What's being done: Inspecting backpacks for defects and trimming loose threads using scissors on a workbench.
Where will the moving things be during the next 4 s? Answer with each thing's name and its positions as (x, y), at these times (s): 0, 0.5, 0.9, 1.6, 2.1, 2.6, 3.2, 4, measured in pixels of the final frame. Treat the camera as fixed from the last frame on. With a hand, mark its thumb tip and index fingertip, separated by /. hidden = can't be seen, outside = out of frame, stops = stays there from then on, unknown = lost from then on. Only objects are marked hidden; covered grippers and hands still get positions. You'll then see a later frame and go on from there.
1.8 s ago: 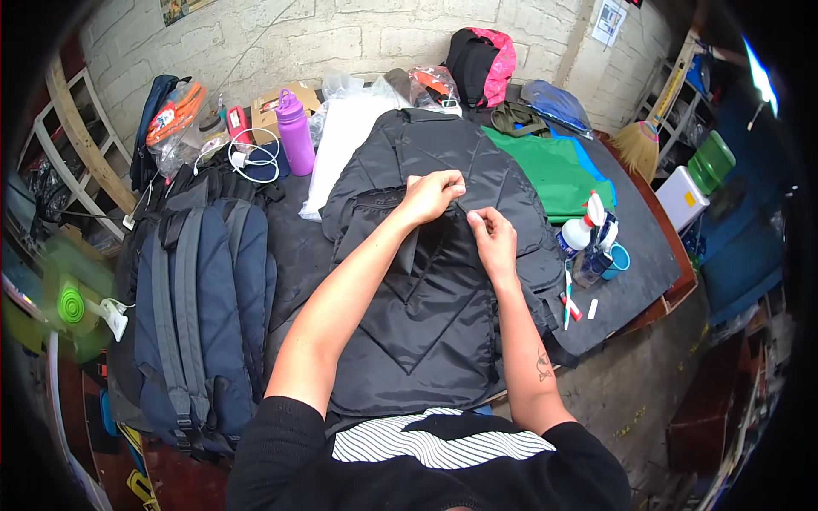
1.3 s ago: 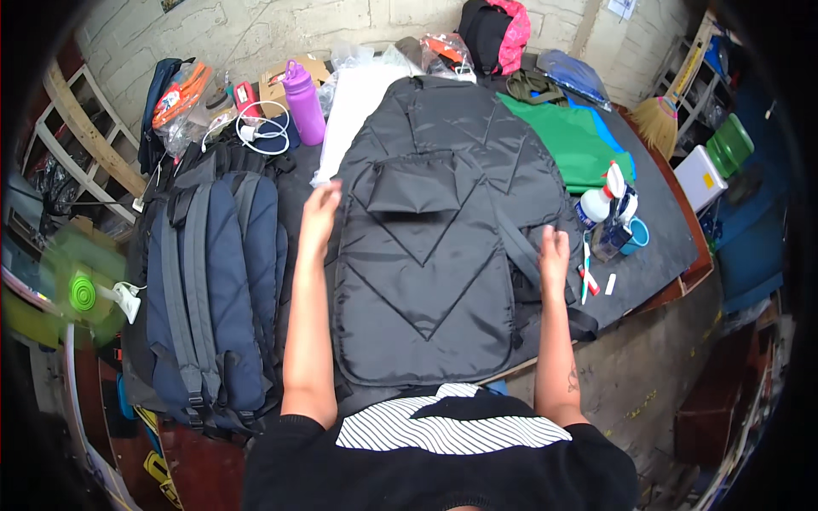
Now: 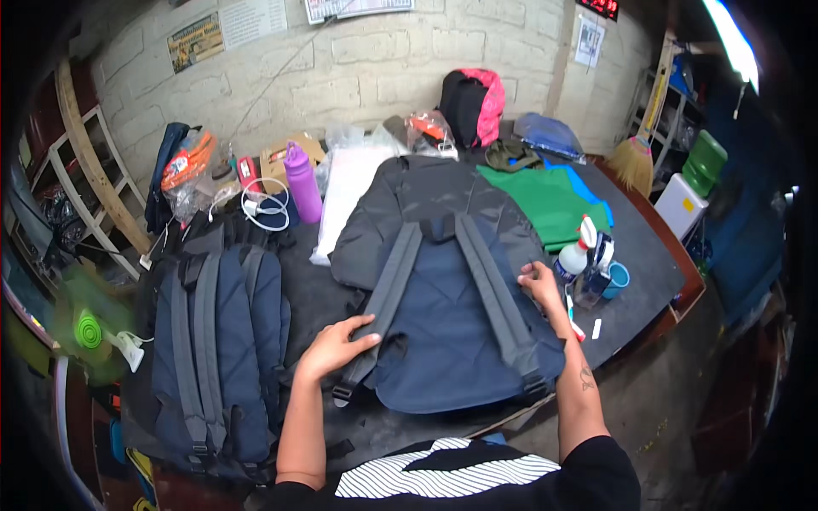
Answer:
navy backpack panel with gray straps: (450, 317) (451, 322) (448, 324) (459, 327) (459, 331) (459, 332) (454, 333) (448, 332)
green-handled thread snips: (528, 276) (502, 331) (489, 333) (466, 251) (450, 243) (451, 247) (444, 249) (489, 228)
left hand: (376, 333)/(371, 313) (432, 341)/(437, 324) (415, 232)/(416, 231) (433, 219)/(427, 223) (430, 216)/(431, 227) (427, 228)/(425, 235) (416, 218)/(420, 229) (443, 205)/(443, 211)
right hand: (523, 273)/(525, 268) (481, 335)/(491, 313) (480, 343)/(495, 317) (453, 253)/(468, 242) (455, 243)/(464, 241) (455, 251)/(462, 245) (445, 246)/(455, 241) (482, 231)/(496, 218)

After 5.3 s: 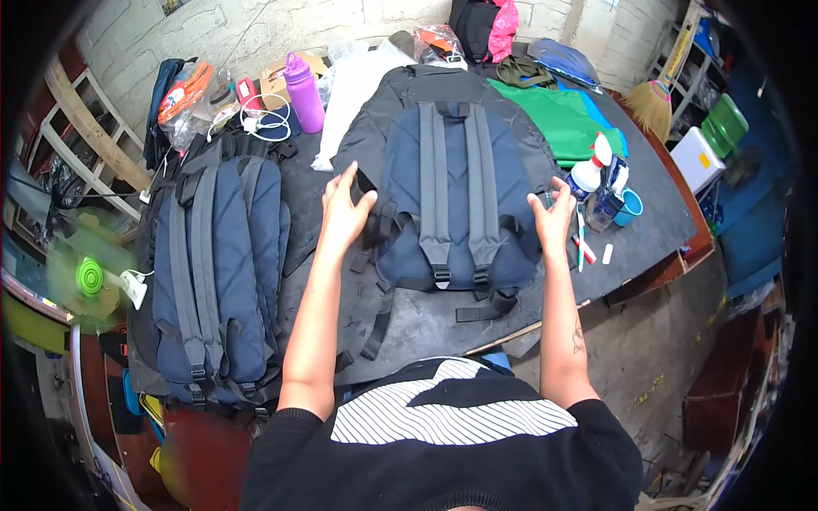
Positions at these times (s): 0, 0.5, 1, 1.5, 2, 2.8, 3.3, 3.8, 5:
green-handled thread snips: (550, 194) (495, 206) (464, 127) (456, 77) (463, 101) (571, 243) (558, 257) stops
white and teal toothbrush: (582, 243) (582, 243) (582, 243) (582, 243) (582, 243) (582, 243) (620, 208) (637, 210) (450, 194)
left hand: (373, 198)/(355, 165) (349, 246)/(340, 234) (464, 253)/(456, 213) unknown
right hand: (535, 199)/(555, 182) (487, 210)/(495, 197) (466, 141)/(467, 125) (465, 89)/(463, 79) (468, 108)/(462, 102) (562, 245)/(572, 231) (631, 240)/(634, 230) (654, 215)/(652, 215) (486, 226)/(482, 216)

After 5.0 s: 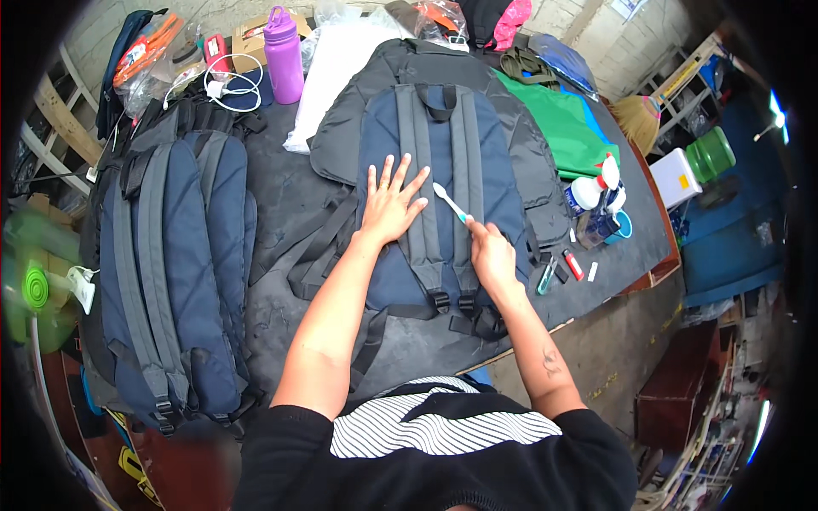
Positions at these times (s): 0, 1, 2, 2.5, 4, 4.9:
navy backpack panel with gray straps: (441, 192) (441, 192) (431, 191) (426, 191) (433, 185) (414, 226)
white and teal toothbrush: (456, 210) (533, 248) (518, 207) (492, 151) (380, 199) (557, 213)
right hand: (477, 237)/(473, 225) (534, 292)/(532, 268) (505, 243)/(506, 232) (480, 174)/(483, 168) (409, 206)/(404, 196) (551, 240)/(558, 225)

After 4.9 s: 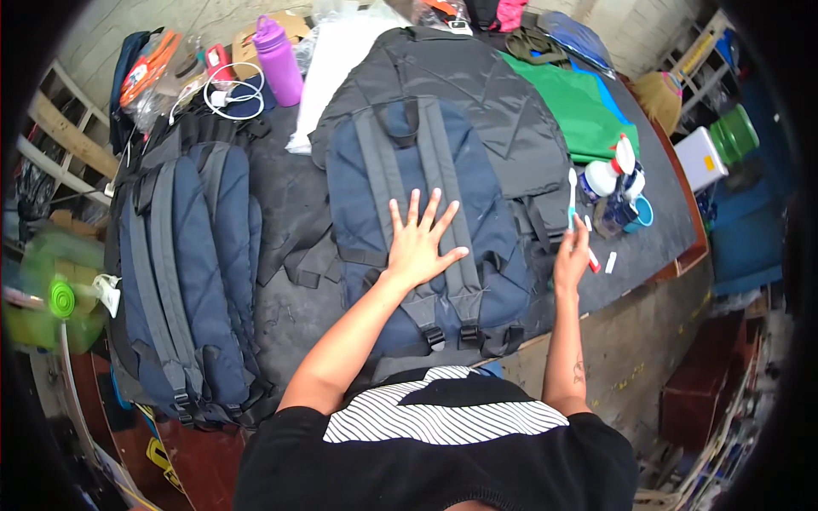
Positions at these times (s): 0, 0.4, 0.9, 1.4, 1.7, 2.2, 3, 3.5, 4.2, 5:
navy backpack panel with gray straps: (426, 220) (424, 240) (427, 232) (430, 235) (450, 166) (450, 175) stops
green-handled thread snips: (561, 265) (561, 263) (581, 259) (533, 268) (552, 214) (586, 284) (477, 266) (379, 246) (542, 246) (509, 287)
white and teal toothbrush: (571, 204) (586, 244) stops
left hand: (466, 252)/(457, 203) (461, 275)/(456, 230) (324, 131)/(337, 133) (351, 222)/(356, 220) (353, 139)/(362, 140) (334, 222)/(340, 213) (357, 245)/(356, 243) (354, 233)/(358, 238) (351, 227)/(357, 213) (466, 273)/(468, 234)
right hand: (567, 233)/(574, 217) (558, 272)/(572, 267) (580, 262)/(581, 260) (521, 265)/(538, 256) (535, 210)/(557, 204) (571, 281)/(589, 281) (464, 264)/(474, 248) (388, 248)/(393, 234) (533, 245)/(550, 233) (489, 278)/(494, 281)

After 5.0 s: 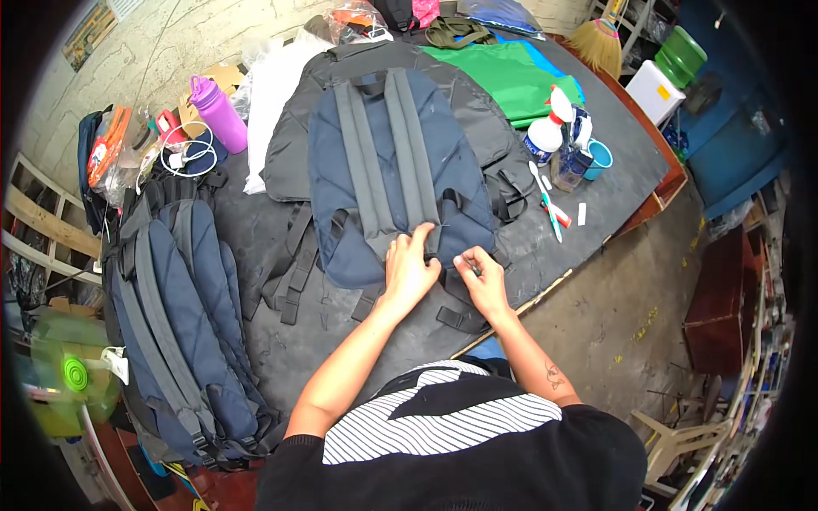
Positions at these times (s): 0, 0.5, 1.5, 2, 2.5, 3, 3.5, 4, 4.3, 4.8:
navy backpack panel with gray straps: (394, 176) (396, 176) (390, 166) (385, 164) (382, 172) (375, 165) (375, 168) (375, 152) stops
green-handled thread snips: (472, 263) (467, 221) (469, 253) (509, 238) (372, 137) (383, 121) (379, 141) (389, 240) (409, 295) (455, 282)
left hand: (434, 262)/(425, 224) (445, 232)/(403, 184) (432, 154)/(419, 134) (391, 236)/(375, 204) (358, 92)/(352, 93) (338, 87)/(338, 109) (338, 73)/(320, 49) (359, 151)/(347, 132) (387, 238)/(352, 181) (358, 272)/(341, 256)
right hand: (457, 261)/(464, 263) (446, 234)/(436, 216) (445, 241)/(437, 250) (492, 242)/(499, 226) (349, 151)/(346, 146) (363, 127)/(356, 115) (352, 147)/(342, 143) (364, 241)/(372, 242) (398, 294)/(404, 279) (445, 292)/(448, 276)

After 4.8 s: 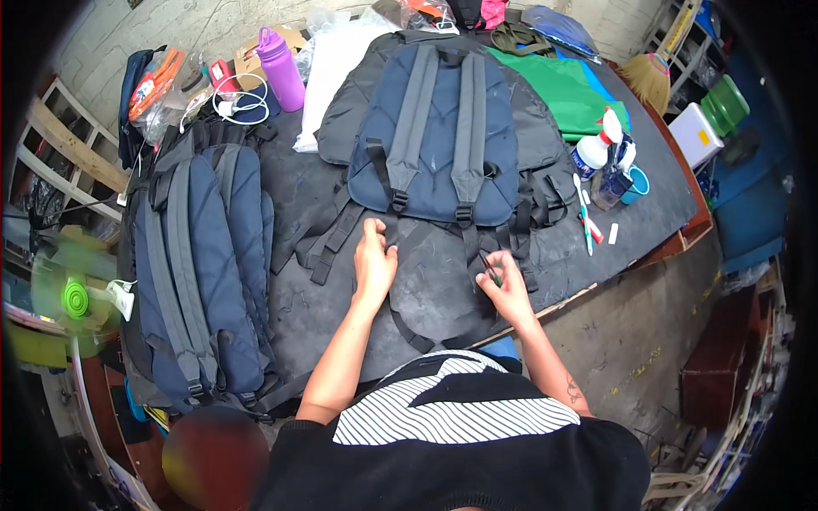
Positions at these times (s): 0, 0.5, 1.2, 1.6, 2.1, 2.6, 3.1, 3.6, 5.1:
green-handled thread snips: (491, 272) (462, 221) (514, 147) (556, 191) (558, 237) (563, 247) (580, 227) (492, 188) (442, 196)
left hand: (396, 246)/(384, 227) (391, 368)/(418, 361) (455, 256)/(468, 262) (422, 215)/(473, 237) (447, 228)/(457, 262) (458, 184)/(457, 179) (479, 180)/(479, 176) (476, 178)/(476, 174) (420, 188)/(419, 190)
right hand: (478, 280)/(484, 266) (453, 233)/(461, 195) (479, 160)/(492, 135) (554, 202)/(568, 194) (560, 249)/(567, 235) (571, 235)/(584, 233) (579, 223)/(579, 211) (497, 197)/(502, 189) (444, 203)/(449, 191)

